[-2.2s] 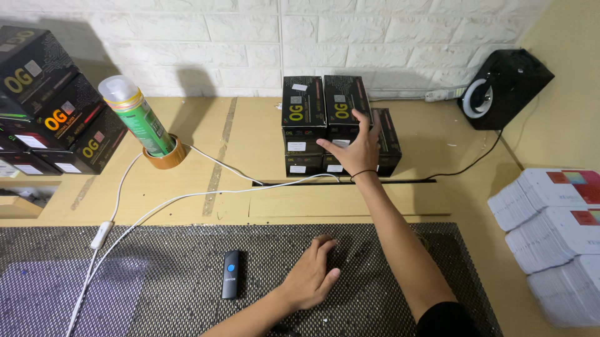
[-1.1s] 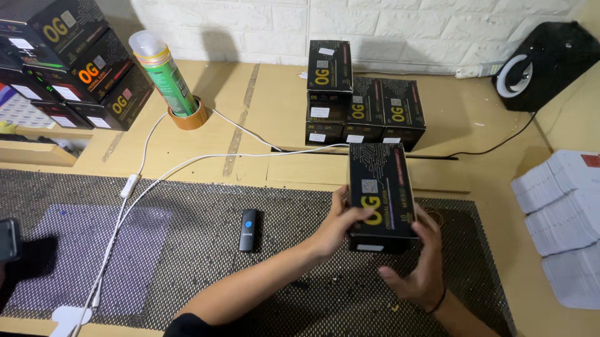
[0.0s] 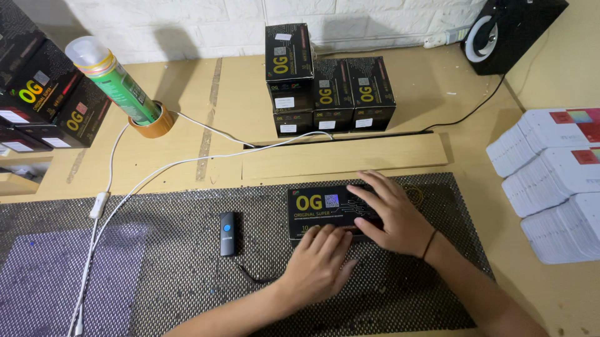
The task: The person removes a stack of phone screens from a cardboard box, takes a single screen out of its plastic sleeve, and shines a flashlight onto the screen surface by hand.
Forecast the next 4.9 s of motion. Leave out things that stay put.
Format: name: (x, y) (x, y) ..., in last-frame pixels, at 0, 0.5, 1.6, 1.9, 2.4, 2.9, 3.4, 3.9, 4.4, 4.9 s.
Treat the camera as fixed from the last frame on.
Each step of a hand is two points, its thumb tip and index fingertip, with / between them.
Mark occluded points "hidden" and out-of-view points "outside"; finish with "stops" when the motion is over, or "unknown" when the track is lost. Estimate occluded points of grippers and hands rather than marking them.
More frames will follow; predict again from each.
left hand: (358, 263)/(349, 235) (359, 265)/(347, 243) (352, 259)/(349, 236) (348, 255)/(345, 223) (303, 207)/(277, 186) (287, 195)/(293, 191) stops
right hand: (357, 219)/(348, 187) (347, 241)/(326, 186) (331, 172)/(341, 168) (344, 202)/(340, 172) (388, 216)/(355, 172) (377, 216)/(359, 185) (350, 249)/(345, 178) (325, 249)/(311, 182) (325, 246)/(313, 183) (324, 248)/(312, 186)

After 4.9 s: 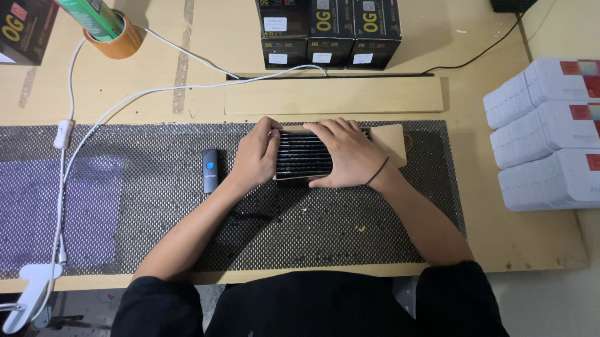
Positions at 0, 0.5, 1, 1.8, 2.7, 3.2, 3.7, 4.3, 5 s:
black OG cardboard box: (323, 155) (319, 155) (321, 152) (357, 93) (295, 85) (302, 123) (257, 112) (243, 104) (243, 104)
stack of phone screens in black sleeves: (307, 154) (307, 154) (307, 154) hidden (384, 127) (391, 137) (409, 134) (364, 136) (339, 134)
black OG plastic sleeve: hidden hidden hidden hidden hidden hidden hidden (364, 134) (339, 132)
left hand: (275, 133)/(280, 128) (274, 135)/(279, 131) (276, 132)/(280, 128) (351, 164)/(326, 88) (267, 123)/(263, 107) (262, 157)/(288, 127) (289, 166)/(280, 162) (334, 167)/(324, 132) (325, 137)/(310, 125)
right hand: (313, 189)/(304, 125) (310, 189)/(302, 125) (313, 188)/(304, 124) (410, 118)/(380, 79) (426, 120)/(384, 107) (427, 130)/(398, 118) (436, 108)/(413, 109) (367, 109)/(350, 126) (328, 113)/(348, 116)

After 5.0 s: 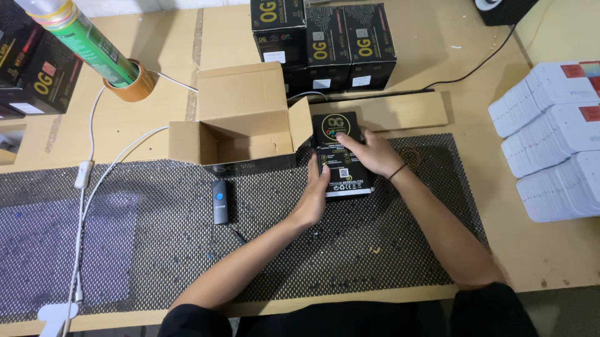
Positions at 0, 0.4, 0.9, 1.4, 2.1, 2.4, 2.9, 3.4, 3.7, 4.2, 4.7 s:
black OG plastic sleeve: (341, 154) (387, 148) (354, 214) (353, 231) (352, 242) (353, 223) stops
phone screen with protective film and flex cable: hidden hidden hidden hidden (387, 196) (356, 210) (356, 220) (345, 214) (328, 203) (326, 194) (327, 201)
left hand: (327, 159)/(313, 149) (343, 196)/(336, 164) (357, 239)/(332, 186) (354, 256)/(346, 215) (355, 257)/(338, 205) (332, 247)/(336, 238) (352, 265)/(342, 236) (346, 255)/(337, 232) (334, 254)/(328, 235) (337, 252)/(325, 223) (334, 256)/(315, 223)
right hand: (329, 136)/(349, 138) (394, 128)/(394, 122) (384, 206)/(387, 187) (381, 216)/(379, 216) (432, 171)/(429, 165) (406, 183)/(386, 175) (389, 183)/(394, 179) (371, 257)/(365, 256) (424, 267)/(437, 259) (437, 222)/(438, 217) (429, 227)/(432, 222)

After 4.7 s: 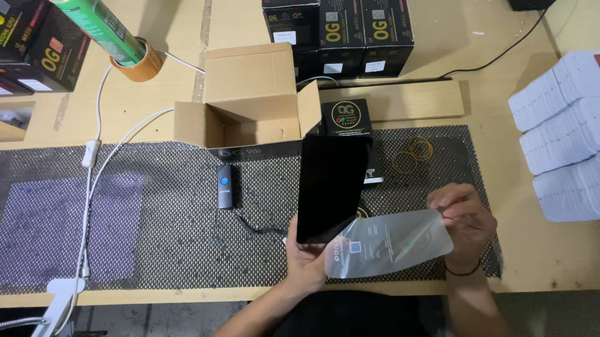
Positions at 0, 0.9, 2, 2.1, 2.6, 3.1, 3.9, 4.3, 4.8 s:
phone screen with protective film and flex cable: (333, 189) (328, 191) (322, 183) (324, 184) (321, 180) (319, 177) (320, 185) (322, 184) (323, 177)
left hand: (338, 245)/(320, 210) (339, 246)/(317, 208) (339, 242)/(320, 206) (340, 242)/(318, 202) (339, 241)/(307, 201) (341, 241)/(303, 198) (340, 243)/(312, 202) (346, 243)/(307, 199) (350, 239)/(311, 198)

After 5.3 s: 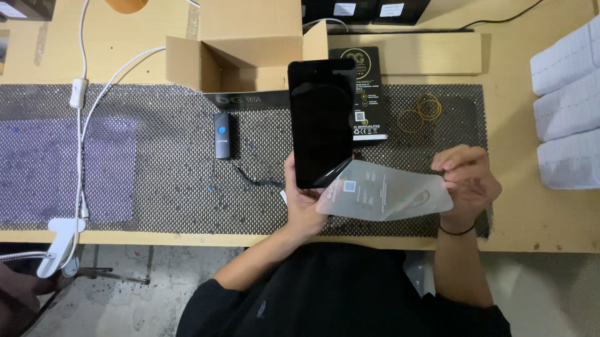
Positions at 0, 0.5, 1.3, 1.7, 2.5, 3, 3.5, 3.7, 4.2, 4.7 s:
phone screen with protective film and flex cable: (322, 124) (348, 78) (343, 80) (339, 79) (377, 109) (370, 102) (381, 112) (382, 113) (387, 118) (414, 171)
left hand: (342, 191)/(307, 148) (350, 154)/(319, 115) (335, 144)/(324, 111) (337, 146)/(333, 114) (330, 160)/(344, 132) (327, 155)/(338, 124) (333, 160)/(347, 129) (336, 162)/(349, 130) (337, 164)/(353, 133) (369, 179)/(396, 166)
right hand: (444, 182)/(444, 177) (325, 253)/(326, 245) (216, 220)/(235, 219) (274, 224)/(268, 208) (436, 53)/(456, 57) (408, 101)/(397, 92) (381, 136)/(369, 133) (410, 82)/(394, 83) (476, 93)/(474, 83) (435, 154)/(447, 147)

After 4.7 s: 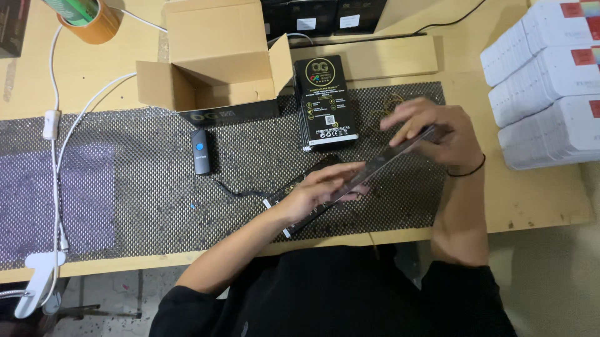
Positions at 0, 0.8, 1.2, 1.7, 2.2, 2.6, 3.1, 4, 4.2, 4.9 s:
phone screen with protective film and flex cable: (380, 166) (340, 135) (350, 118) (361, 104) (356, 106) (351, 107) (339, 108) (373, 36) (369, 40) (366, 39)
left hand: (340, 179)/(364, 163) (335, 181)/(342, 147) (343, 181)/(339, 177) (343, 178)/(339, 180) (324, 175)/(339, 187) (338, 175)/(336, 180) (347, 173)/(338, 161) (339, 189)/(341, 179) (342, 195)/(347, 184) (342, 197)/(346, 183)
right hand: (396, 148)/(406, 141) (358, 153)/(350, 129) (362, 132)/(362, 112) (352, 149)/(377, 93) (348, 151)/(367, 93) (343, 153)/(363, 96) (332, 154)/(351, 100) (369, 75)/(397, 4) (364, 74)/(388, 7) (362, 74)/(391, 5)

